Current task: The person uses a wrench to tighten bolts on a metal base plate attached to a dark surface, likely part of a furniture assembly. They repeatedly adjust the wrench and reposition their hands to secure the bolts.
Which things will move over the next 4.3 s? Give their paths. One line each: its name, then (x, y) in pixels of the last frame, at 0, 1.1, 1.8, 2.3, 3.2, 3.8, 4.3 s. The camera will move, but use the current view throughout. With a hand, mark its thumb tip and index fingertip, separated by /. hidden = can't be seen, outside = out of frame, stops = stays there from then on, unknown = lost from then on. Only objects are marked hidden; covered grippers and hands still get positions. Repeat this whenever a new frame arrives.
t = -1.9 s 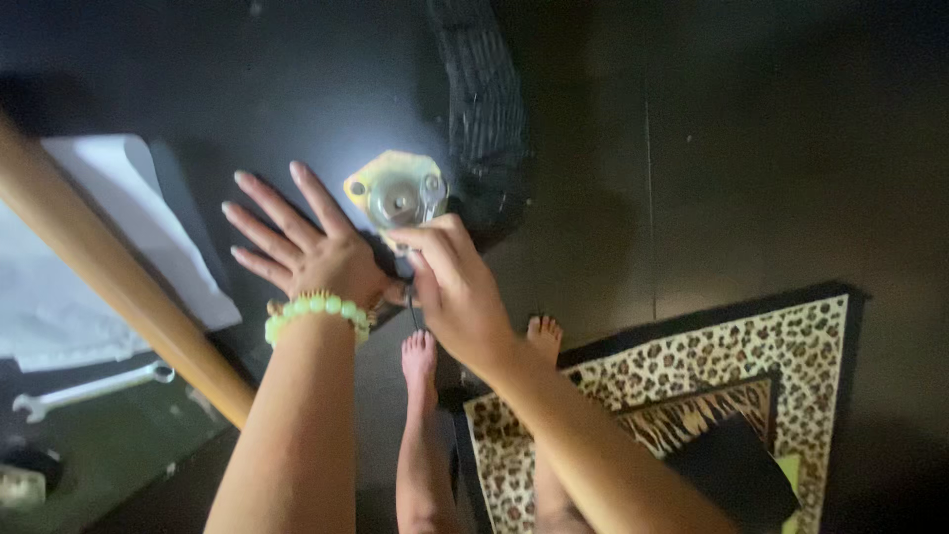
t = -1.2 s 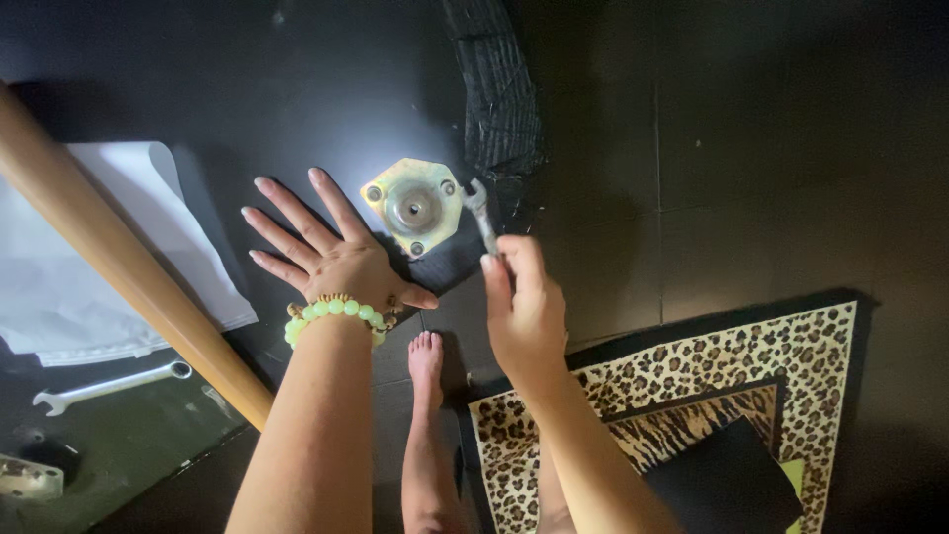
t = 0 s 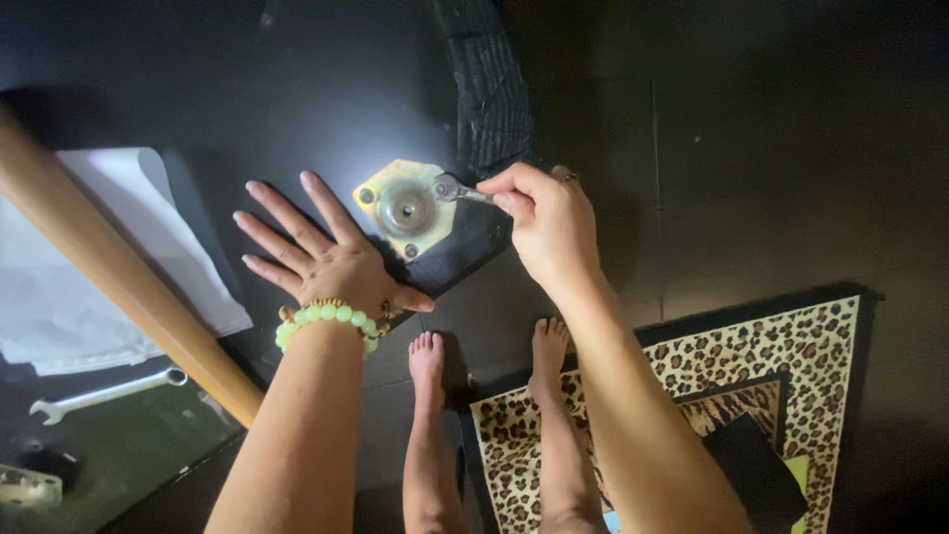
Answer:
dark double open-end wrench: (482, 197) (417, 109) (466, 226) (470, 221) (475, 220) (474, 216) (486, 197)
right hand: (499, 195)/(487, 188) (457, 120)/(439, 100) (489, 245)/(477, 211) (491, 249)/(478, 217) (488, 246)/(473, 214) (490, 239)/(475, 209) (516, 205)/(492, 185)

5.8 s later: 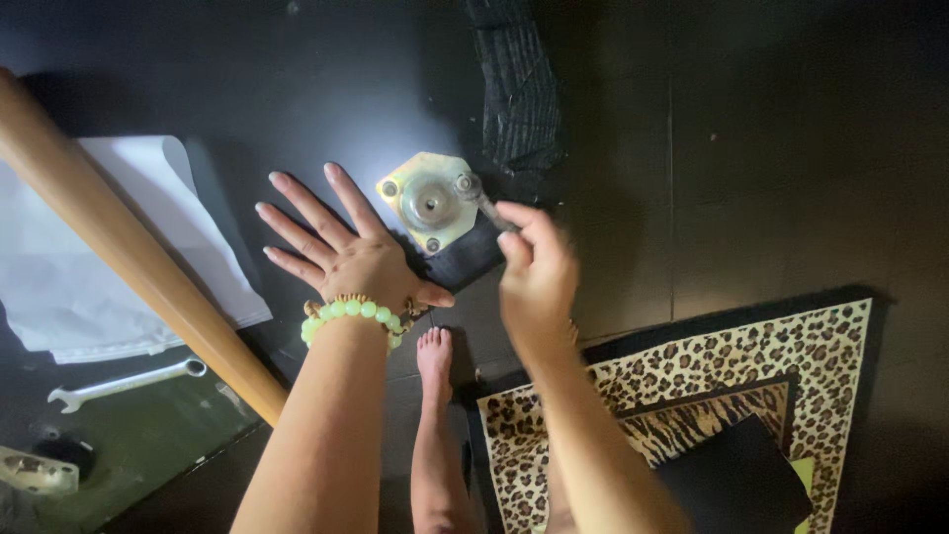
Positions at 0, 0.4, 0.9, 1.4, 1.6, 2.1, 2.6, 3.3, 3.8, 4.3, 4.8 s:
dark double open-end wrench: (495, 217) (531, 87) (517, 212) (505, 212) (507, 211) (510, 179) (478, 141) (489, 178) (440, 193) (512, 209) (505, 165)
right hand: (508, 230)/(503, 202) (569, 80)/(551, 77) (526, 230)/(527, 205) (514, 225)/(512, 202) (519, 225)/(515, 203) (533, 187)/(520, 174) (491, 110)/(485, 125) (475, 193)/(496, 183) (454, 175)/(464, 170) (530, 231)/(526, 201) (526, 163)/(515, 156)

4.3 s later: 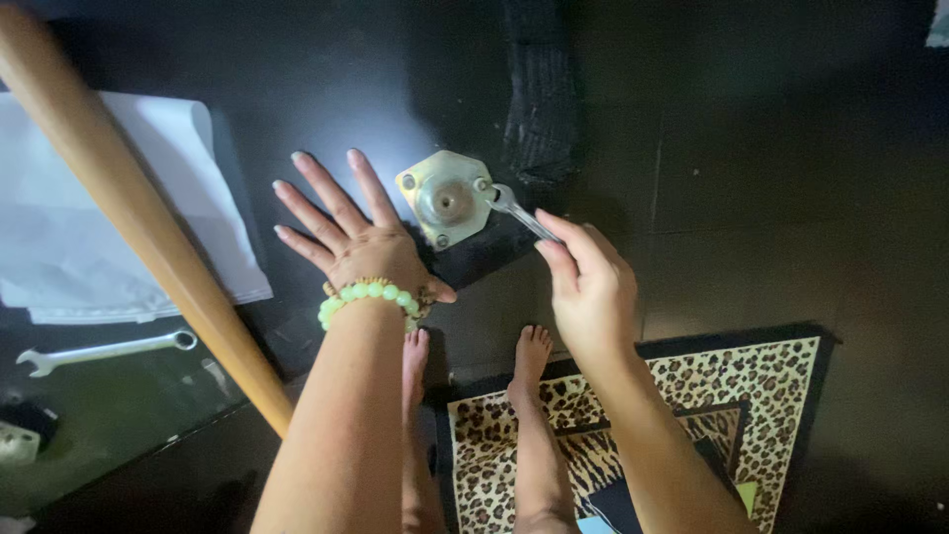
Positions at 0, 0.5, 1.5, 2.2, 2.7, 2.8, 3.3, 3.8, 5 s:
dark double open-end wrench: (531, 224) (527, 182) (480, 234) (531, 186) (239, 125) (276, 118) stops
bright silver combination wrench: (107, 352) (107, 352) (107, 352) (107, 352) (107, 352) (107, 352) (139, 331) (537, 186) (514, 197)
small metal bolt: (480, 185) (488, 188) (486, 190) (402, 222) (277, 270) (237, 286) (237, 286) hidden (446, 208)
left hand: (458, 298)/(343, 158) (461, 298)/(346, 157) (456, 294)/(342, 170) (450, 306)/(327, 158) (370, 301)/(359, 270) (363, 333)/(365, 310) (380, 340)/(369, 326) (383, 244)/(337, 146) (421, 286)/(333, 158)
right hand: (545, 246)/(544, 218) (547, 183)/(539, 175) (469, 260)/(483, 235) (529, 216)/(532, 193) (136, 230)/(112, 182) (111, 425)/(65, 398) (93, 354)/(79, 343) (494, 220)/(473, 168) (512, 225)/(491, 196)

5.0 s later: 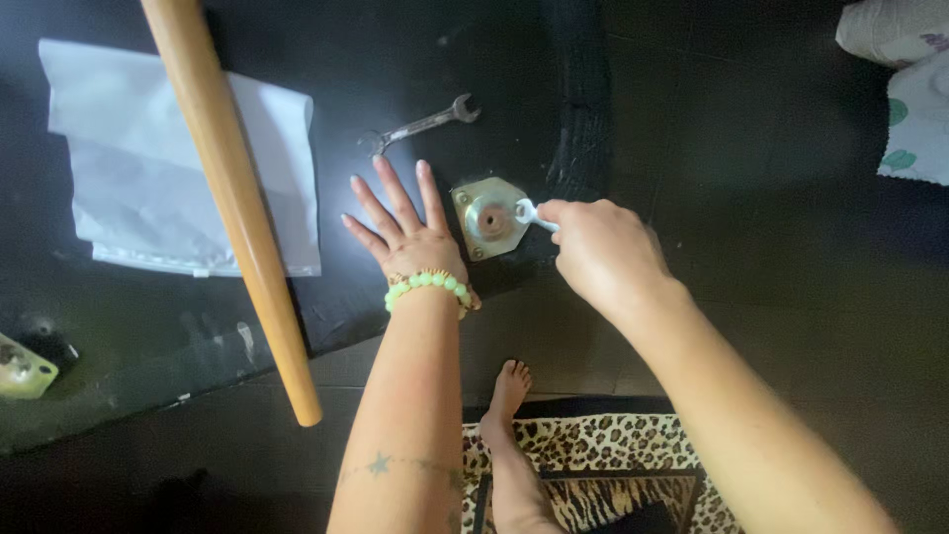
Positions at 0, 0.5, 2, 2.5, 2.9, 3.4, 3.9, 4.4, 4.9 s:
bright silver combination wrench: (552, 224) (539, 213) (551, 191) (530, 177) (499, 167) (304, 144) (309, 157) (457, 99) (500, 114)
left hand: (463, 288)/(415, 168) (438, 255)/(418, 167) (430, 250)/(420, 163) (432, 249)/(414, 163) (429, 250)/(413, 163) (438, 230)/(400, 179) (444, 226)/(402, 179) (432, 246)/(409, 155) (473, 301)/(401, 160)
right hand: (561, 237)/(543, 215) (566, 223)/(538, 204) (554, 206)/(552, 189) (518, 199)/(522, 179) (487, 193)/(506, 187) (325, 161)/(330, 142) (328, 172)/(330, 157) (447, 128)/(465, 107) (523, 141)/(514, 102)

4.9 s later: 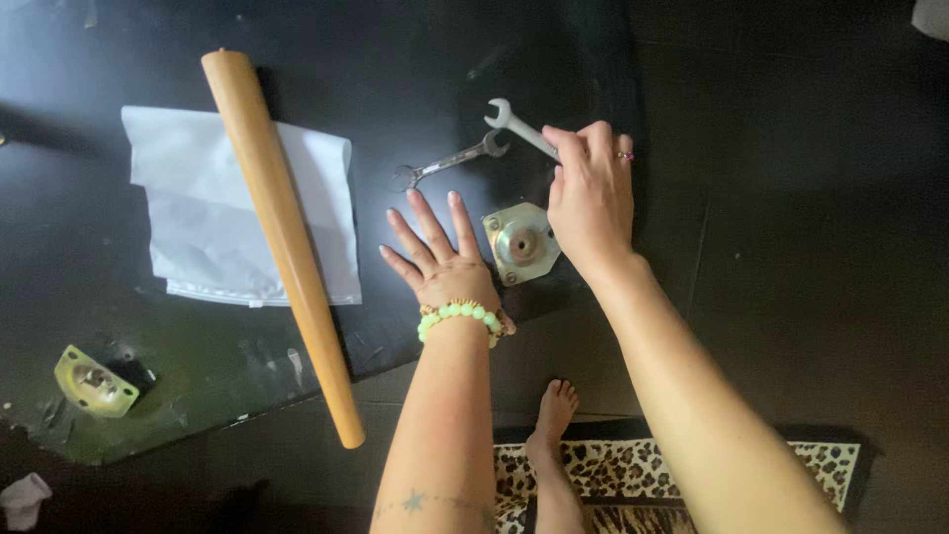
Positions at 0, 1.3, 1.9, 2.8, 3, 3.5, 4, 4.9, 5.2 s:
bright silver combination wrench: (538, 141) (537, 317) (564, 273) hidden hidden (558, 271) hidden hidden (522, 278)
small metal bolt: (510, 277) (516, 277) (526, 277) (529, 277) (529, 277) (525, 277) hidden hidden (513, 274)
left hand: (514, 326)/(443, 192) (521, 328)/(447, 195) (522, 331)/(449, 198) (486, 259)/(461, 188) (513, 326)/(442, 203) (521, 327)/(445, 195) (503, 297)/(446, 180) (492, 326)/(398, 218) (495, 329)/(396, 215)
right hand: (561, 170)/(551, 135) (539, 331)/(534, 306) (575, 273)/(565, 268) (498, 245)/(500, 242) (566, 252)/(561, 251) (576, 266)/(562, 262) (525, 269)/(532, 262) (516, 286)/(528, 275) (568, 302)/(575, 291)

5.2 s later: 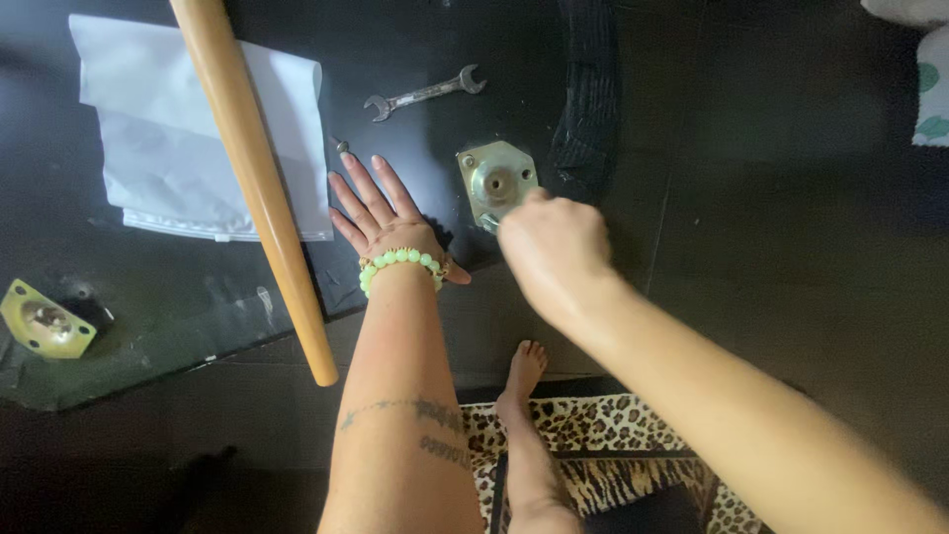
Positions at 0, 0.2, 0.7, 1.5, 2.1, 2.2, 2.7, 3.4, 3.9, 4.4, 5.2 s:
bright silver combination wrench: (495, 224) (528, 236) (514, 259) (533, 234) (537, 247) (538, 249) (541, 260) (512, 264) (535, 199) (527, 227) (517, 265)
right hand: (540, 246)/(547, 236) (537, 246)/(537, 238) (517, 279)/(514, 244) (541, 235)/(538, 222) (454, 155)/(469, 161) (477, 164)/(488, 167) (550, 279)/(546, 250) (520, 281)/(518, 257) (550, 181)/(546, 185) (438, 163)/(451, 168) (529, 289)/(530, 265)

